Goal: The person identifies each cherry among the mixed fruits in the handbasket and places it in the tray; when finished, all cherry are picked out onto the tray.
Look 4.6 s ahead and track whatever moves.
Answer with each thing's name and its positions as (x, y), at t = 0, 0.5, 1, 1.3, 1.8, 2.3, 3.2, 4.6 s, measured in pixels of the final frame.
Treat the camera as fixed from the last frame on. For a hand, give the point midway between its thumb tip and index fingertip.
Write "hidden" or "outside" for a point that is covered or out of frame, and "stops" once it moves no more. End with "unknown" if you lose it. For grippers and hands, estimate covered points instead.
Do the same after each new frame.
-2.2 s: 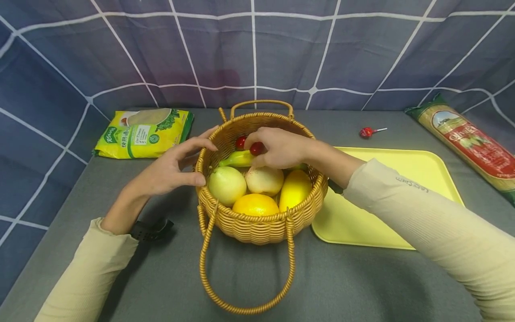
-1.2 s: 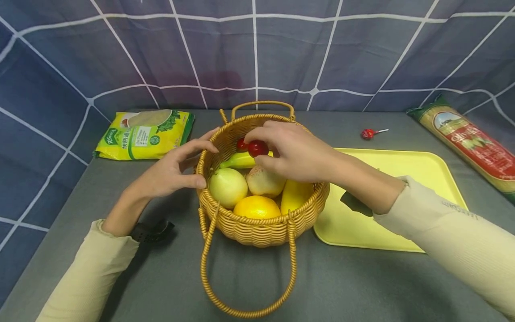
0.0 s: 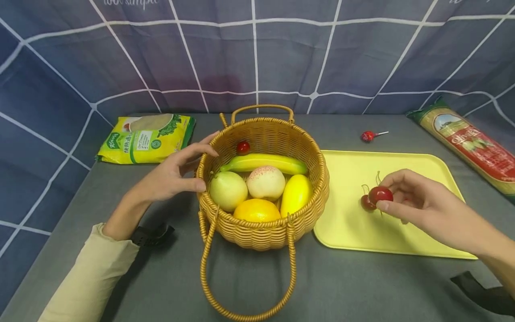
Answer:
red cherry: (381, 195) (390, 208) (389, 213) stops
right hand: (381, 198) (388, 215) (389, 216) (390, 216) (401, 191) (336, 163) (244, 155) (237, 160)

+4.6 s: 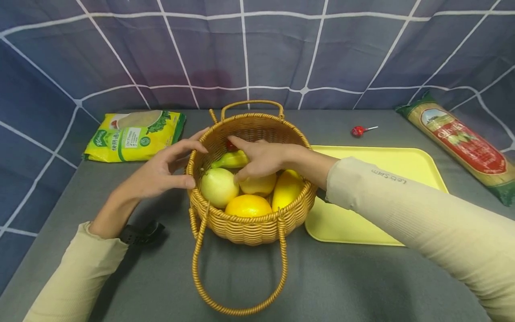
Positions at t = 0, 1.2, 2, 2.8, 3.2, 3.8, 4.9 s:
red cherry: (231, 144) (231, 144) (230, 148) (229, 148) (241, 153) (253, 150) (384, 171)
right hand: (227, 157) (218, 155) (228, 160) (223, 160) (241, 164) (247, 162) (381, 172)

